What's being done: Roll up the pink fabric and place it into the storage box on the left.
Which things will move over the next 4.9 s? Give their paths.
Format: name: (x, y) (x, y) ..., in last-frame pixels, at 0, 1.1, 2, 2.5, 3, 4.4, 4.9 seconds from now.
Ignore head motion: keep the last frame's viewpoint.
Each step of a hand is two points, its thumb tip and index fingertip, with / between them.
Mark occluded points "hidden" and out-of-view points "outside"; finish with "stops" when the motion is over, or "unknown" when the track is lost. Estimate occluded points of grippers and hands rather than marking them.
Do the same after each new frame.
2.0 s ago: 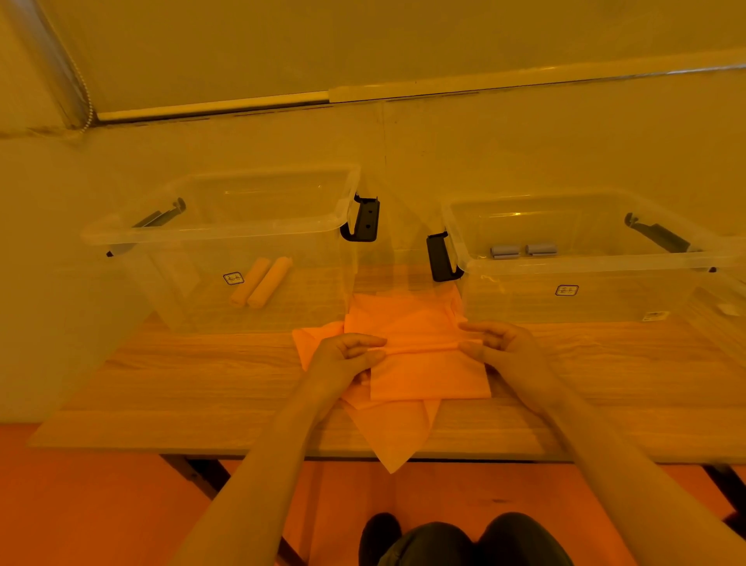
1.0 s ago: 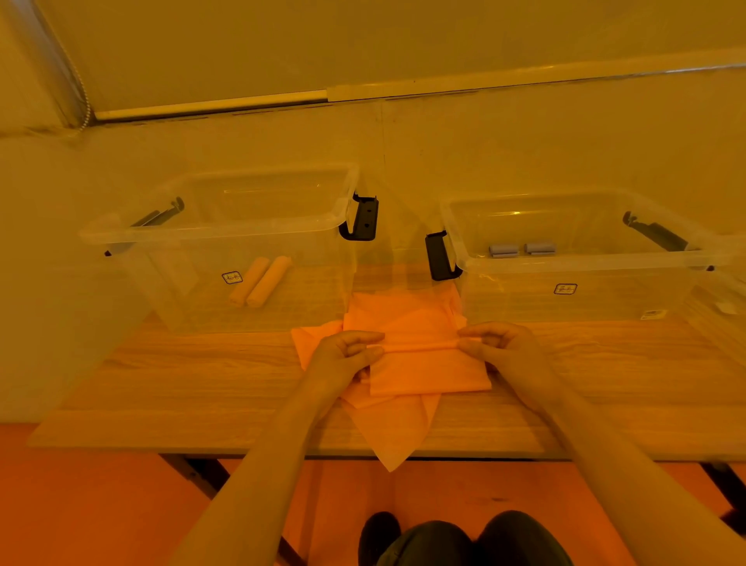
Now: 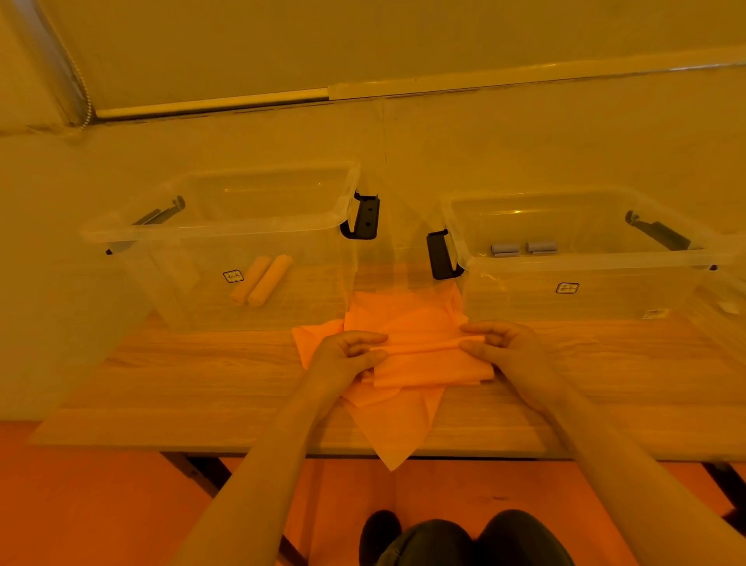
left hand: (384, 352)/(387, 337) (380, 341)/(387, 336) (372, 337)/(383, 333) (377, 342)/(374, 342) (373, 338)/(383, 335) (382, 350)/(383, 345) (388, 354)/(389, 342)

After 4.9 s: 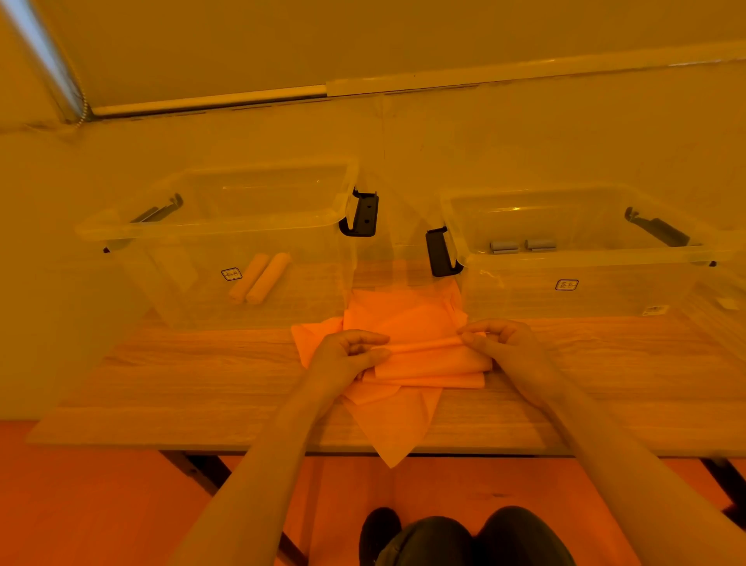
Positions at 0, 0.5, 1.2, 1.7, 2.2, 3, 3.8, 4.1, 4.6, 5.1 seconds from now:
pink fabric strip: (428, 357) (423, 354) (417, 331) (414, 334) (415, 337) (416, 337) (413, 333) stops
left hand: (386, 352)/(388, 339) (379, 339)/(381, 336) (380, 297)/(381, 279) (373, 298)/(374, 293) (376, 303)/(384, 293) (371, 296)/(381, 294) (374, 298)/(379, 297) (375, 303)/(381, 294) (374, 300)/(380, 299) (372, 303)/(376, 293)
right hand: (462, 334)/(455, 329) (458, 332)/(452, 328) (448, 284)/(444, 283) (436, 298)/(434, 290) (440, 301)/(435, 291) (439, 305)/(437, 294) stops

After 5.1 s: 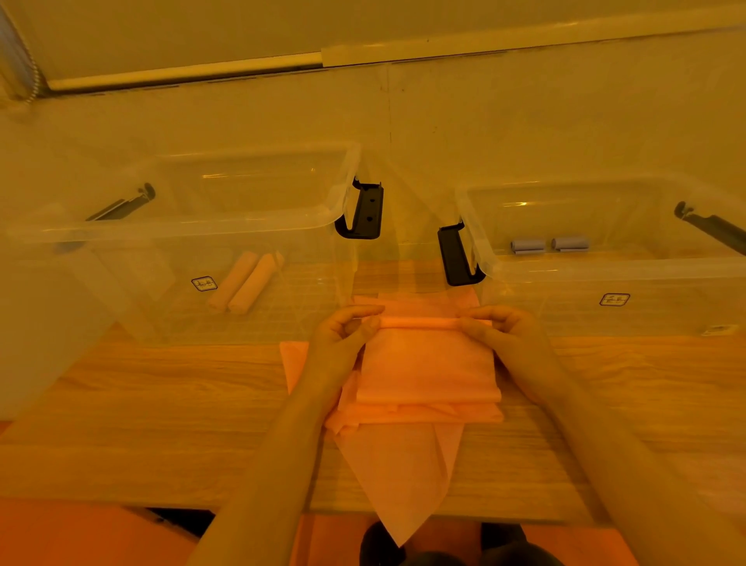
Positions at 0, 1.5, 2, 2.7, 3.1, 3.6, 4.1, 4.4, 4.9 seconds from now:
pink fabric strip: (427, 354) (425, 345) (422, 345) (422, 340) (423, 338) (422, 337) (421, 335) stops
left hand: (376, 319)/(381, 307) (375, 315)/(381, 312) (368, 308)/(379, 309) (365, 306)/(379, 298) (364, 308)/(378, 300) (357, 301)/(380, 304) stops

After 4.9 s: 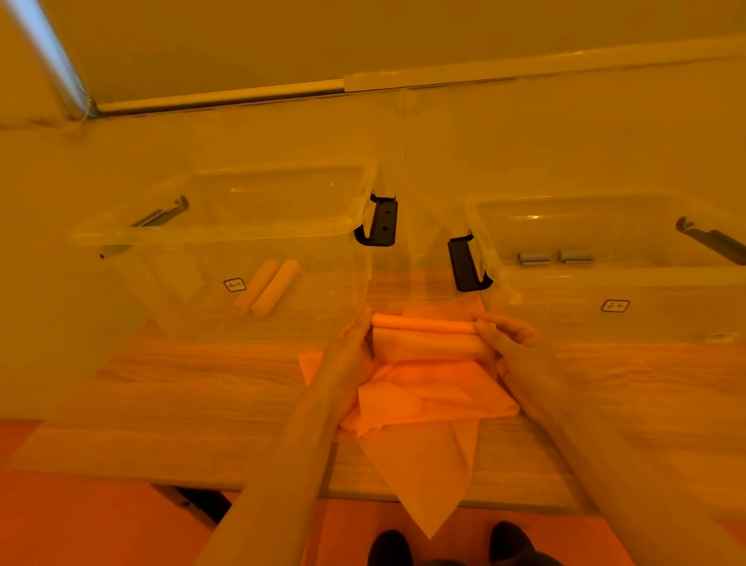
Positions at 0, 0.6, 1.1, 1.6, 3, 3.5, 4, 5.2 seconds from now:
pink fabric strip: (429, 336) (432, 343) (438, 341) (436, 342) (438, 332) (427, 345) (420, 362) (423, 364)
left hand: (369, 303)/(395, 311) (382, 314)/(398, 317) (383, 323)/(387, 312) (378, 319)/(384, 311) (382, 311)/(388, 303) (368, 331)/(375, 319) (363, 347)/(363, 331) (361, 350)/(367, 342)
right hand: (476, 322)/(467, 312) (469, 329)/(467, 316) (488, 322)/(496, 303) (487, 324)/(487, 312) (494, 314)/(485, 305) (480, 329)/(483, 312) (472, 338)/(471, 324) (473, 345)/(470, 333)

